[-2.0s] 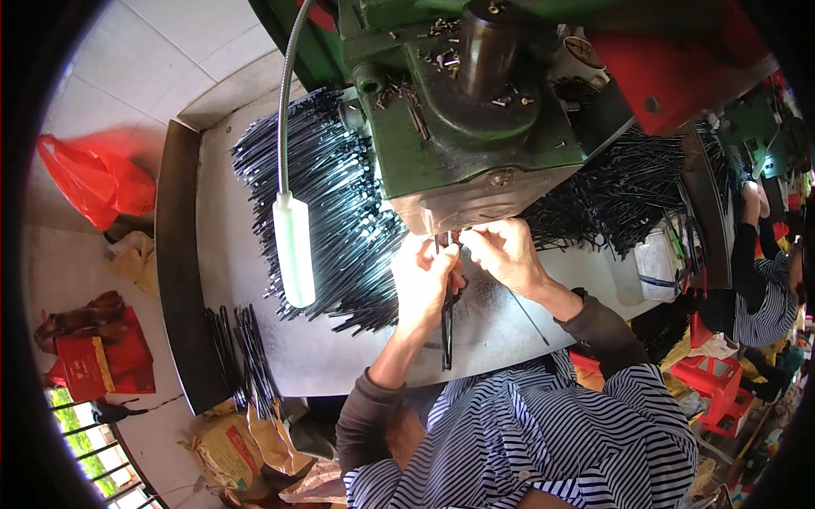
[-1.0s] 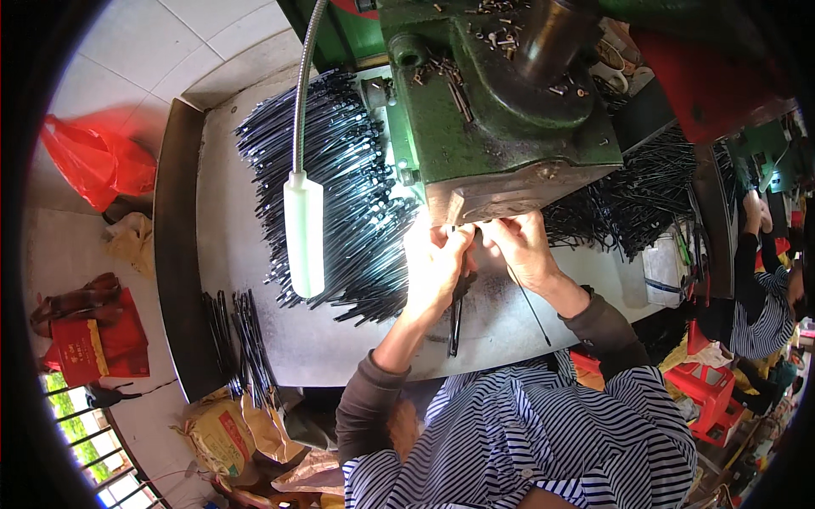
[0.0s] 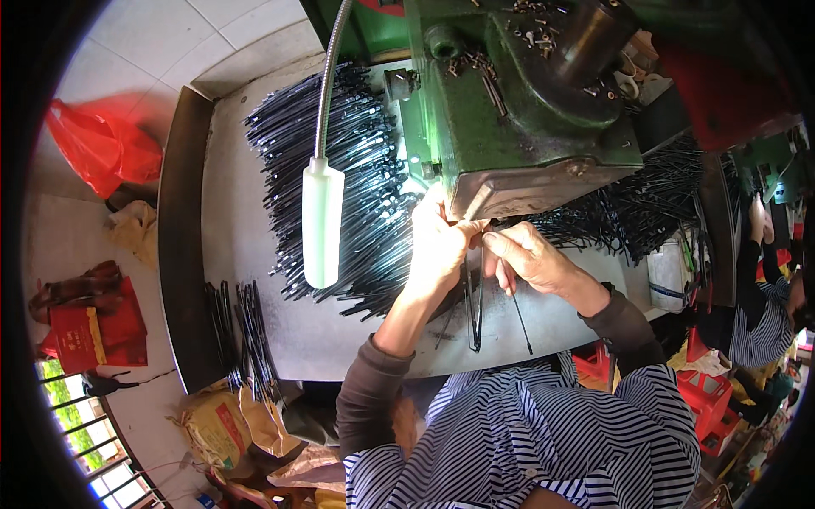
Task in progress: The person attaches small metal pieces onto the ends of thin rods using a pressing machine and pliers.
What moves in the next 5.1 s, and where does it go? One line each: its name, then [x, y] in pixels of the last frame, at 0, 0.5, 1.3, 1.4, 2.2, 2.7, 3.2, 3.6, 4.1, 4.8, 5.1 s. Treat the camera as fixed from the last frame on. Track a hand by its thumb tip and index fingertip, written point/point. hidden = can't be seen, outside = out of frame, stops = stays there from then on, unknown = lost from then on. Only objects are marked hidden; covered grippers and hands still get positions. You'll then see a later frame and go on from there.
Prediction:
black folding rib assembly: [474, 295] [479, 291] [476, 300] [474, 301] [343, 330] [277, 340] stops
black metal rib: hidden hidden hidden hidden [443, 312] [452, 306] [459, 315] [453, 263] [461, 229] hidden hidden
short black metal strut: hidden hidden hidden hidden hidden [521, 245] [514, 289] [500, 273] [479, 230] [485, 221] [484, 221]
left hand: [483, 222]/[470, 204] [484, 220]/[474, 195] [482, 220]/[472, 201] [482, 219]/[475, 203] [344, 304]/[331, 291] [459, 320]/[453, 317] [455, 324]/[454, 319] [451, 272]/[455, 261] [458, 234]/[459, 223] [465, 224]/[470, 219] [464, 221]/[468, 221]
right hand: [486, 236]/[488, 271] [488, 231]/[491, 264] [492, 227]/[491, 272] [493, 247]/[491, 294] [546, 251]/[549, 249] [538, 254]/[537, 248] [525, 295]/[535, 294] [504, 281]/[508, 284] [489, 246]/[487, 243] [492, 228]/[487, 230] [491, 224]/[484, 229]

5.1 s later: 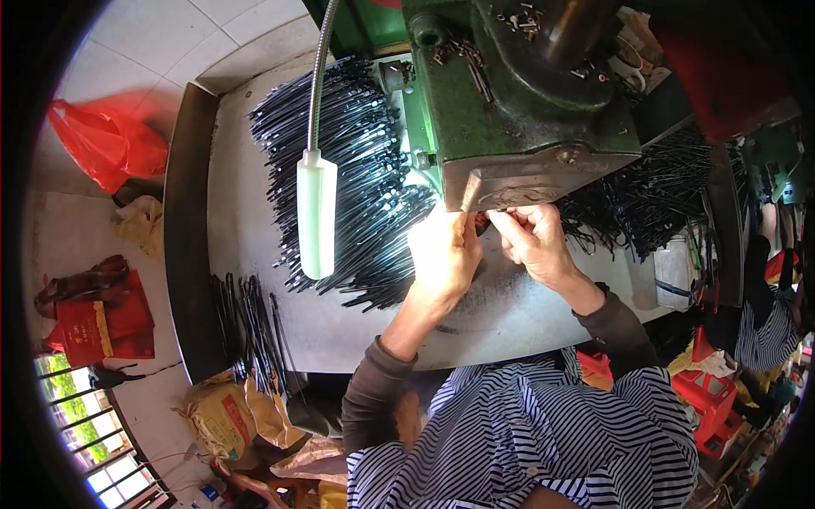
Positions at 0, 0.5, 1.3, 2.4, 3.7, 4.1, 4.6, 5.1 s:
black metal rib: hidden hidden [533, 264] [506, 236] [457, 241] [432, 266] [444, 244] [479, 224]
left hand: [466, 214]/[471, 214] [472, 234]/[476, 220] [365, 221]/[358, 219] [462, 225]/[464, 221] [454, 252]/[455, 246] [426, 268]/[437, 272] [407, 255]/[420, 253] [432, 204]/[437, 198]
right hand: [494, 217]/[487, 221] [494, 209]/[484, 222] [543, 277]/[539, 263] [490, 247]/[487, 236] [497, 226]/[481, 229] [483, 228]/[466, 233] [523, 205]/[503, 210] [546, 191]/[530, 194]

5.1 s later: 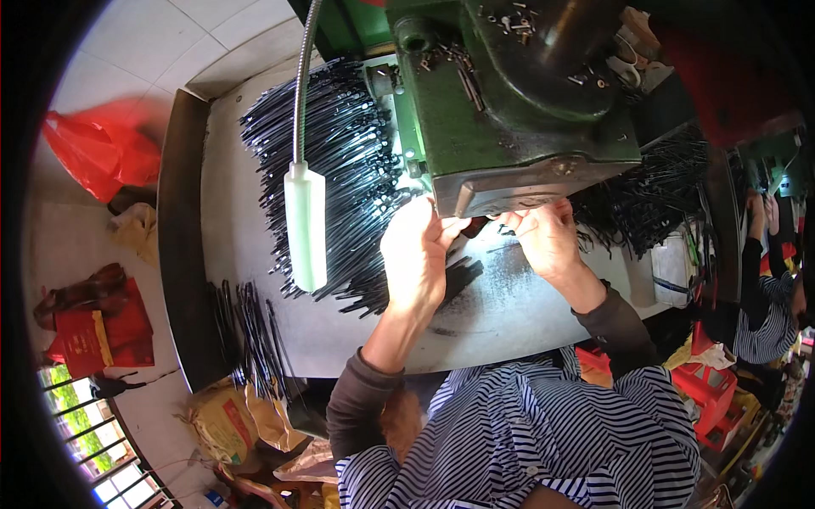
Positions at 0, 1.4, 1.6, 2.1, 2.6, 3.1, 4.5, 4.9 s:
black metal rib: [474, 227] [523, 299] [495, 293] [472, 293] [461, 298] [460, 303] [471, 292] [481, 298]
thin black wire rod: hidden [618, 186] [602, 216] [545, 299] [535, 300] [534, 300] [516, 312] [517, 311]
left hand: [426, 208]/[431, 201] [474, 251]/[476, 255] [472, 249]/[475, 249] [469, 235]/[474, 230] [470, 233]/[459, 215] [476, 231]/[467, 219] [471, 220]/[460, 217] [482, 225]/[460, 213]
right hand: [541, 192]/[525, 195] [613, 192]/[616, 188] [528, 228]/[524, 216] [489, 226]/[485, 218] [484, 220]/[477, 218] [485, 218]/[478, 216] [489, 247]/[493, 276] [487, 252]/[494, 278]

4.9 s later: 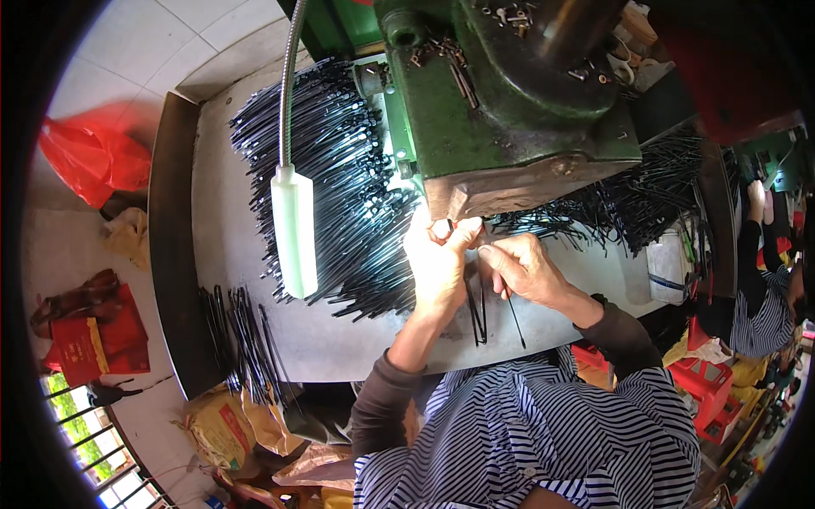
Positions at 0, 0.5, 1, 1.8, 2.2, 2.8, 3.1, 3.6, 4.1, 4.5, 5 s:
black metal rib: [476, 299] [486, 302] [487, 304] [455, 295] [485, 300] [484, 301] [481, 298] [471, 301] [482, 297] [483, 298] [483, 290]
thin black wire rod: [513, 312] [513, 316] [524, 318] [475, 317] [496, 320] hidden hidden hidden hidden hidden hidden
left hand: [476, 225]/[454, 212] [477, 222]/[460, 208] [471, 216]/[460, 209] [453, 240]/[459, 266] [469, 252]/[486, 262] [478, 262]/[491, 281] [461, 265]/[474, 288] [450, 263]/[458, 285] [452, 264]/[468, 285] [456, 262]/[470, 288] [461, 267]/[475, 285]
right hand: [481, 251]/[489, 278] [481, 249]/[483, 275] [483, 232]/[478, 263] [513, 247]/[500, 253] [472, 215]/[472, 236] [478, 209]/[475, 217] [501, 204]/[491, 194] [581, 219]/[647, 124] [635, 163]/[616, 145] [541, 169]/[475, 186] [564, 170]/[533, 179]

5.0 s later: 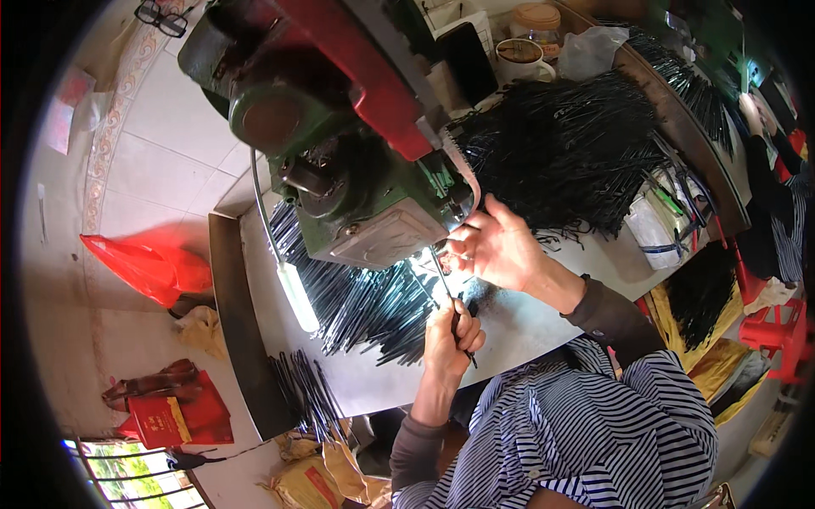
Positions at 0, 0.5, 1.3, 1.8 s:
black metal rib: [453, 312] [451, 314] [284, 370] [281, 364]
left hand: [445, 299]/[459, 310] [449, 294]/[463, 309] [297, 377]/[288, 384] [437, 343]/[437, 324]
right hand: [493, 195]/[463, 214] [541, 201]/[521, 206] [507, 262]/[506, 256] [501, 250]/[502, 248]

